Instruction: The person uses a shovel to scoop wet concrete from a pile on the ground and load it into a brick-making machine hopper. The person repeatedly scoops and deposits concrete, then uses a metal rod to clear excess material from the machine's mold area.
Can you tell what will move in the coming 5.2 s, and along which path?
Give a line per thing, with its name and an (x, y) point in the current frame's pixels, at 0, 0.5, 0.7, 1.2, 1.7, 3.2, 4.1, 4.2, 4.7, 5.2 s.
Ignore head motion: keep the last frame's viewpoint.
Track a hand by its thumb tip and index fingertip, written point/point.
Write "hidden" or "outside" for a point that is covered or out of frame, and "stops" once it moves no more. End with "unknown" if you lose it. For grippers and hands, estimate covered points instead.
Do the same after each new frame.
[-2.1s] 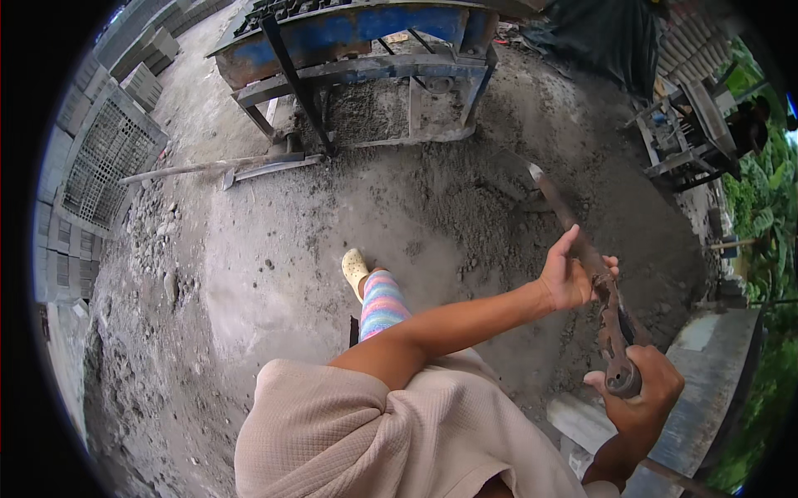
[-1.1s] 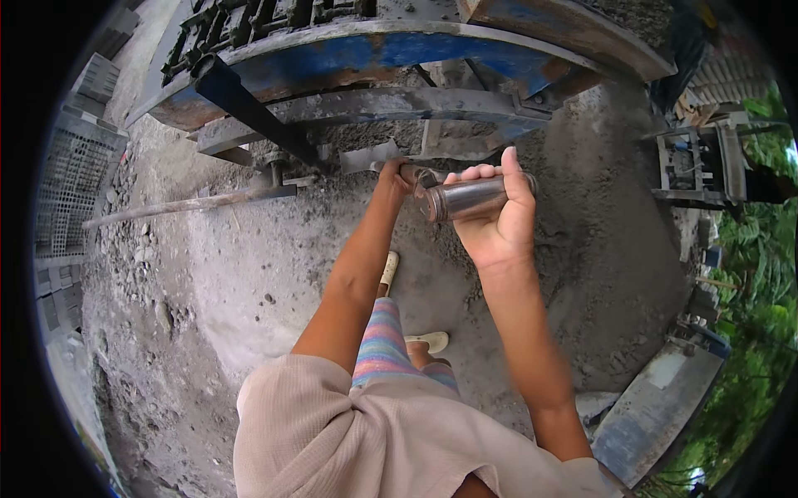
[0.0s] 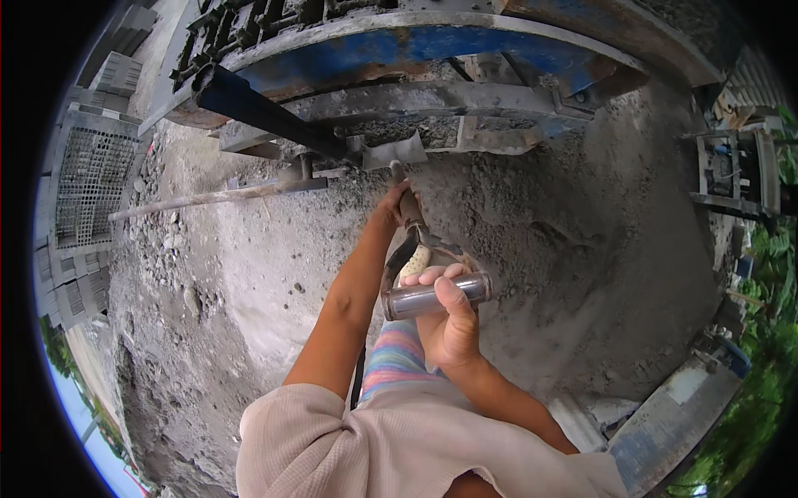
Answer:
metal shovel with D-handle: (409, 205) (419, 239) (417, 217) (409, 165) (420, 193) (465, 287) (443, 175) (437, 186) (461, 168) (497, 180)
left hand: (409, 182)/(411, 189) (415, 236)/(411, 242) (412, 226)/(409, 230) (407, 163)/(399, 172) (410, 175)/(407, 178) (460, 266)/(458, 269) (359, 208)/(365, 217) (353, 214)/(356, 221) (386, 255)/(385, 258) (377, 262)/(372, 256)
right hand: (441, 281)/(449, 272) (425, 315)/(429, 323) (421, 298)/(425, 306) (429, 236)/(431, 239) (445, 291)/(448, 293) (497, 408)/(501, 410) (493, 213)/(500, 213) (481, 224)/(488, 223) (508, 187)/(516, 183) (546, 224)/(547, 225)

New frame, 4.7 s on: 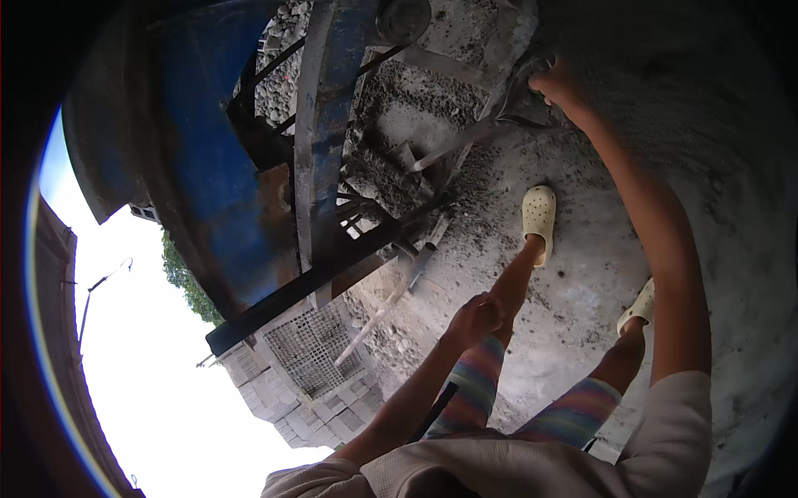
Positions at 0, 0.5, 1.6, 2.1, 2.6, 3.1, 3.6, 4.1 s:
metal shovel with D-handle: (464, 138) (455, 128) (490, 158) (565, 283) (626, 324) (507, 258) (427, 181) (462, 174)
left hand: (489, 301)/(492, 302) (485, 313)/(480, 308) (493, 251)/(495, 257) (573, 258)/(572, 266) (645, 371)/(634, 357) (504, 208)/(505, 215) (426, 169)/(436, 177) (457, 196)/(465, 209)
right hand: (536, 84)/(547, 62) (585, 93)/(600, 86) (605, 180)/(620, 166) (639, 466)/(649, 458) outside (567, 445)/(591, 439) (487, 263)/(496, 258) (543, 249)/(549, 248)

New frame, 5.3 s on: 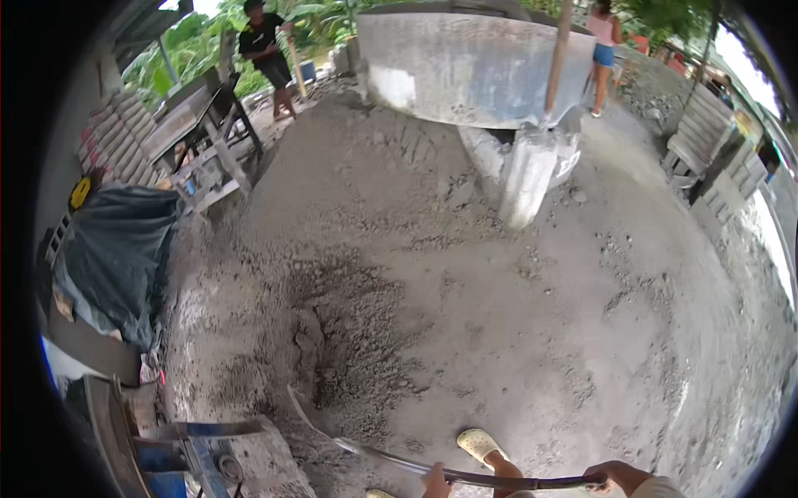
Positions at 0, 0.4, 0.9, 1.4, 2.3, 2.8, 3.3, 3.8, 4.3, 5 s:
metal shovel with D-handle: (430, 471) (425, 475) outside (324, 491) outside outside (233, 487) (278, 489) (251, 486) (265, 487)
left hand: (445, 465)/(443, 467) (436, 469)/(425, 464) (390, 493)/(392, 496) (331, 479)/(334, 480) outside outside outside/(307, 497) outside outside outside
right hand: (581, 481)/(585, 481) (571, 459)/(576, 459) (507, 458)/(516, 451) (384, 474)/(393, 470) (232, 472)/(237, 471) (248, 472)/(253, 471) (210, 448)/(213, 447) (286, 456)/(286, 455) (258, 475)/(263, 470) (277, 466)/(279, 459)

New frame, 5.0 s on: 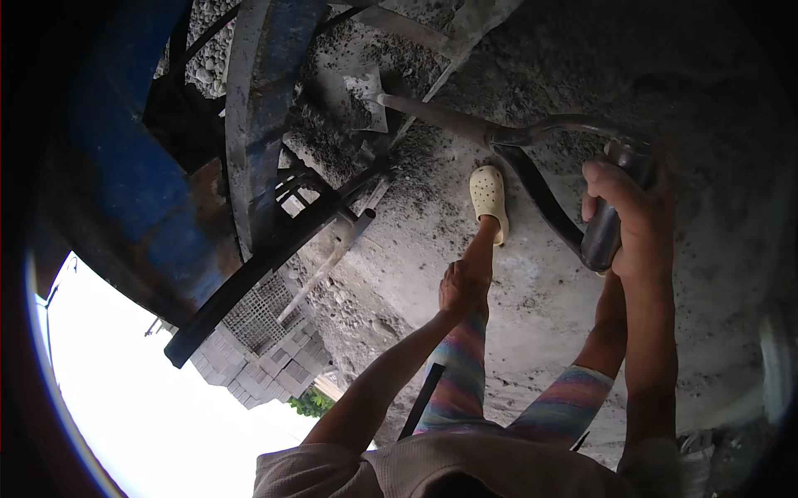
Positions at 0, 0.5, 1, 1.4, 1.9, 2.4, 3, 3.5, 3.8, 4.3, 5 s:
metal shovel with D-handle: (455, 122) (408, 108) (447, 94) (417, 119) (462, 127) (542, 235) (633, 326) (533, 375) (473, 412) (407, 408) (326, 397)
left hand: (485, 281)/(467, 266) (486, 275)/(464, 261) (487, 281)/(467, 263) (478, 284)/(460, 269) (487, 274)/(469, 268) (527, 186)/(529, 198) (645, 356)/(632, 342) (557, 376)/(559, 371) (468, 394)/(471, 394) (401, 415)/(402, 413) (323, 396)/(323, 393)
right hand: (584, 167)/(593, 145) (495, 122)/(498, 121) (571, 98)/(580, 108) (522, 128)/(519, 126) (577, 162)/(585, 161) (640, 390)/(649, 385) (651, 449)/(648, 450) (650, 454)/(651, 453) (589, 475)/(594, 470) (500, 433)/(504, 431) (357, 413)/(358, 402)

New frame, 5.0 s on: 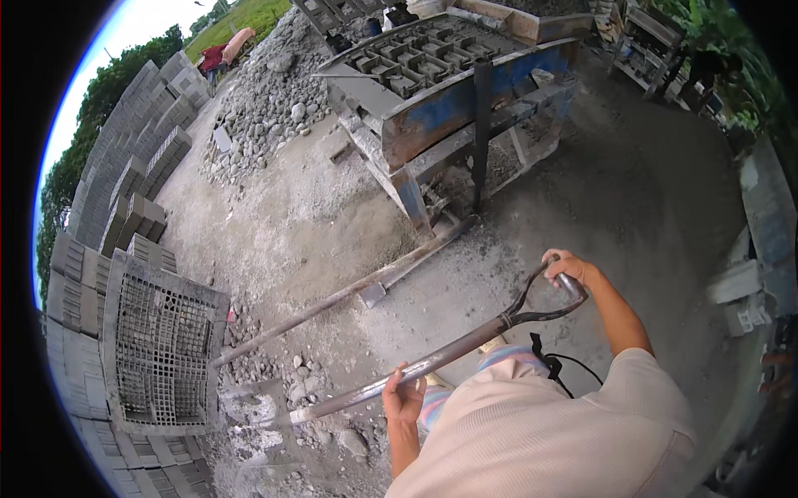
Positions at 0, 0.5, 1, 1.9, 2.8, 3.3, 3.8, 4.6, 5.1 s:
metal shovel with D-handle: (411, 372) (471, 371) (575, 355) (711, 253) (712, 186) (702, 182) (685, 197) (619, 178) (619, 234)
left hand: (401, 375)/(399, 370) (495, 387)/(502, 382) (606, 387)/(606, 382) (695, 251)/(691, 257) (687, 216)/(679, 214) (634, 354)/(627, 358) (592, 383)/(587, 383) (444, 391)/(444, 390) (320, 288)/(321, 289)
right hand: (550, 276)/(546, 266) (658, 445)/(667, 432) (648, 466)/(652, 461) (753, 288)/(753, 287) (711, 180)/(702, 175) (701, 152)/(699, 154) (700, 150)/(696, 152) (637, 126)/(637, 130) (643, 211)/(645, 216)

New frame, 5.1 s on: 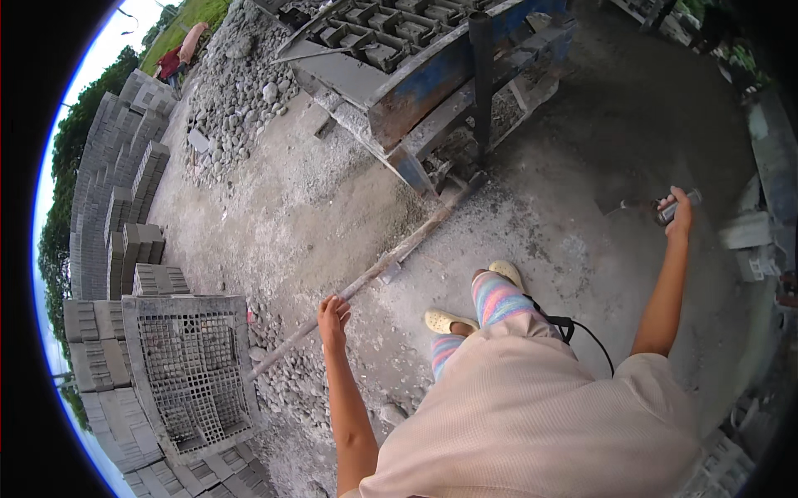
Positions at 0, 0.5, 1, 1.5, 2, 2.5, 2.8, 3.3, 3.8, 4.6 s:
metal shovel with D-handle: (646, 209) (640, 209) (641, 196) (635, 203) (636, 205) (638, 214) (635, 206) (635, 189) (633, 186) (640, 226)
thin metal scraper rod: (317, 54) (317, 54) (327, 56) (325, 63) (322, 64) (319, 66) (308, 71) (275, 101) (285, 254) (334, 279)
left hand: (337, 299)/(337, 297) (316, 82)/(316, 83) (310, 62)/(310, 50) (294, 65)/(300, 57) (290, 61)/(295, 60) (284, 65)/(290, 63) (267, 76)/(275, 72) (241, 135)/(239, 137) (289, 280)/(291, 288) (341, 305)/(338, 306)
right hand: (672, 186)/(673, 192) (666, 224)/(668, 228) (674, 216)/(675, 221) (687, 236)/(685, 243) (683, 238)/(680, 242) (682, 252)/(680, 255) (684, 241)/(680, 246) (682, 206)/(681, 212) (675, 183)/(675, 188) (696, 235)/(697, 234)

